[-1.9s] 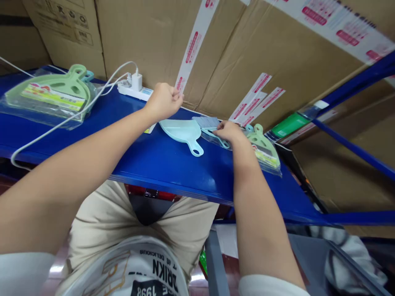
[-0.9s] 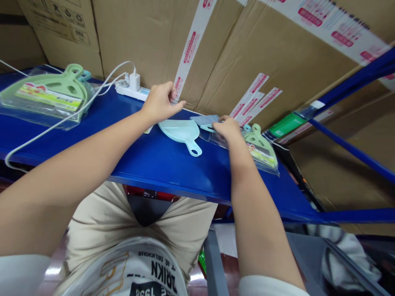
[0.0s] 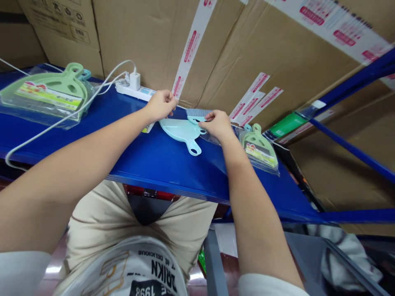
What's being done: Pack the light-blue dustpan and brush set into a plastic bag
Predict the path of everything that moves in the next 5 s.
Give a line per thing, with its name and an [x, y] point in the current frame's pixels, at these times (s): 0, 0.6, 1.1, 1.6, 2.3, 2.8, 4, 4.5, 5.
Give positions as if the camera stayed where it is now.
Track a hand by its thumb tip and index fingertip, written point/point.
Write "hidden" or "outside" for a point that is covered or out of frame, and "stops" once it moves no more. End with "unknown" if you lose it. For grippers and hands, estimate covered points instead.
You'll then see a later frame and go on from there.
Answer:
light-blue dustpan: [183, 132] [183, 132] [192, 132] [182, 119] [182, 118] [183, 118] [185, 108] [187, 104] [192, 98]
light-blue hand brush: [199, 117] [198, 116] [204, 100] [189, 117] [189, 118] [189, 117] [185, 107] [188, 105] [192, 100]
left hand: [177, 103]/[175, 104] [175, 124]/[174, 123] [183, 142]/[186, 144] [182, 130]/[182, 130] [181, 129]/[183, 127] [183, 132]/[183, 130] [178, 88]/[170, 85] [178, 100]/[177, 101] [177, 95]/[178, 95]
right hand: [199, 126]/[204, 122] [205, 123]/[203, 118] [207, 115]/[204, 105] [194, 123]/[191, 117] [194, 131]/[191, 129] [196, 131]/[194, 127] [199, 120]/[204, 124] [196, 119]/[207, 122] [207, 104]/[212, 105]

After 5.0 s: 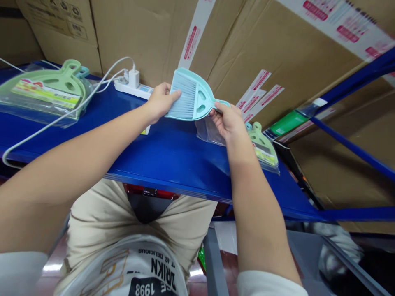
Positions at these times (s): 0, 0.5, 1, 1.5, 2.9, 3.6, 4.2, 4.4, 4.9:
light-blue dustpan: [192, 96] [192, 98] [192, 98] [196, 105] [191, 113] [190, 113] [189, 120] [187, 121] [186, 124]
light-blue hand brush: [192, 98] [192, 100] [192, 100] [196, 106] [191, 113] [190, 113] [189, 120] [187, 122] [187, 123]
yellow-green label card: [145, 130] [145, 130] [145, 130] [144, 122] [147, 125] [149, 127] [149, 129] [151, 129] [177, 127]
left hand: [177, 93]/[177, 93] [176, 98]/[174, 97] [179, 100]/[178, 97] [152, 111]/[144, 104] [150, 120]/[149, 115] [144, 133]/[147, 122] [153, 130]/[157, 124] [158, 130]/[161, 123] [185, 109]/[186, 103]
right hand: [207, 102]/[212, 103] [211, 106]/[216, 103] [216, 110]/[222, 104] [221, 112]/[225, 104] [213, 113]/[216, 108] [214, 113]/[215, 108] [211, 120]/[211, 112] [213, 123]/[211, 121] [170, 131]/[176, 129]

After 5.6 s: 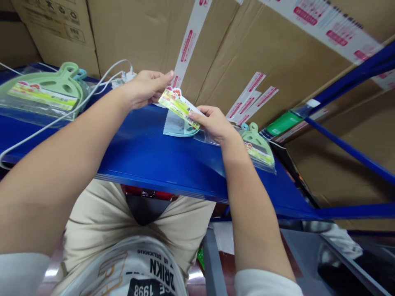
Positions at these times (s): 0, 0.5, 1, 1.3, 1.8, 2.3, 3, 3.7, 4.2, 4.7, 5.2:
light-blue dustpan: [183, 127] [183, 127] [183, 127] [183, 127] [183, 127] [186, 126] [186, 125] [188, 125] [188, 114] [185, 107] [177, 100]
light-blue hand brush: [184, 127] [184, 127] [184, 127] [184, 127] [184, 127] [189, 126] [188, 126] [189, 124] [191, 115] [189, 108] [181, 103]
yellow-green label card: [180, 105] [188, 96] [182, 96] [176, 93] [179, 118] [179, 124] [178, 124] [178, 122] [180, 113] [179, 105] [172, 100]
clear plastic bag: [207, 137] [207, 137] [207, 137] [207, 137] [207, 137] [207, 137] [207, 137] [207, 137] [207, 137] [207, 137] [205, 129]
left hand: [173, 73]/[168, 88] [185, 90]/[184, 93] [179, 87]/[180, 86] [171, 85]/[171, 86] [178, 112]/[175, 107] [179, 121]/[173, 113] [176, 120]/[176, 110] [165, 106]/[160, 117] [180, 106]/[183, 106] [175, 104]/[180, 101] [169, 101]/[170, 95]
right hand: [180, 115]/[187, 119] [180, 99]/[186, 109] [175, 114]/[183, 116] [182, 115]/[189, 117] [204, 123]/[208, 124] [202, 130]/[207, 130] [204, 130]/[204, 127] [207, 126]/[206, 121] [208, 119]/[207, 116] [210, 109]/[209, 113] [199, 130]/[201, 129]

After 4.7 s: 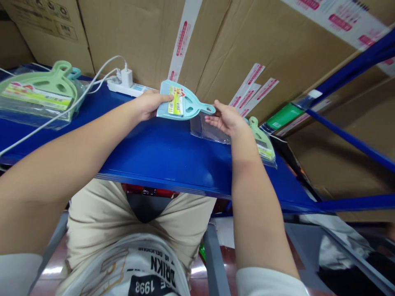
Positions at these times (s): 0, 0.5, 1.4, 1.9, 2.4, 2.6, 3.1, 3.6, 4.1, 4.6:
light-blue dustpan: [180, 102] [172, 96] [175, 102] [179, 105] [181, 109] [181, 108] [182, 105] [182, 105] [186, 103] [189, 103]
light-blue hand brush: [185, 104] [177, 99] [179, 104] [183, 108] [184, 111] [184, 110] [184, 107] [185, 106] [190, 105] [194, 105]
yellow-green label card: [176, 101] [168, 96] [173, 102] [179, 106] [179, 108] [178, 108] [179, 104] [178, 105] [182, 103] [184, 103]
clear plastic bag: [207, 129] [202, 124] [193, 122] [193, 120] [196, 119] [196, 117] [193, 112] [191, 113] [189, 106] [188, 107]
left hand: [171, 101]/[177, 97] [166, 97]/[167, 91] [168, 102]/[172, 95] [176, 104]/[178, 97] [176, 108]/[178, 102] [175, 107]/[177, 101] [175, 104]/[178, 97] [174, 99]/[173, 95] [166, 94]/[165, 91] [165, 100]/[165, 88]
right hand: [208, 104]/[207, 108] [198, 126]/[200, 126] [194, 114]/[191, 114] [189, 106]/[189, 111] [211, 120]/[205, 119] [212, 122]/[207, 117] [208, 117]/[210, 112] [209, 115]/[210, 110] [212, 114]/[212, 109] [214, 114]/[216, 110]

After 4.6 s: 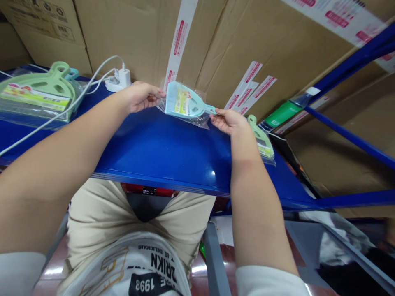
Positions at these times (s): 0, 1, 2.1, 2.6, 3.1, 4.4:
light-blue dustpan: [186, 102] [187, 107] [184, 99] [13, 51] [11, 85] [37, 113]
light-blue hand brush: [190, 104] [190, 107] [188, 101] [35, 56] [35, 92] hidden
yellow-green label card: [182, 102] [183, 106] [178, 100] [13, 56] [38, 110] [41, 109]
clear plastic bag: [184, 106] [181, 107] [176, 100] outside [6, 95] [33, 120]
left hand: [163, 99]/[163, 87] [162, 97]/[160, 96] [158, 100]/[159, 93] unknown
right hand: [212, 113]/[213, 109] [215, 112]/[217, 106] [210, 99]/[213, 98] [86, 44]/[79, 34] [50, 68]/[52, 73] [249, 122]/[250, 120]

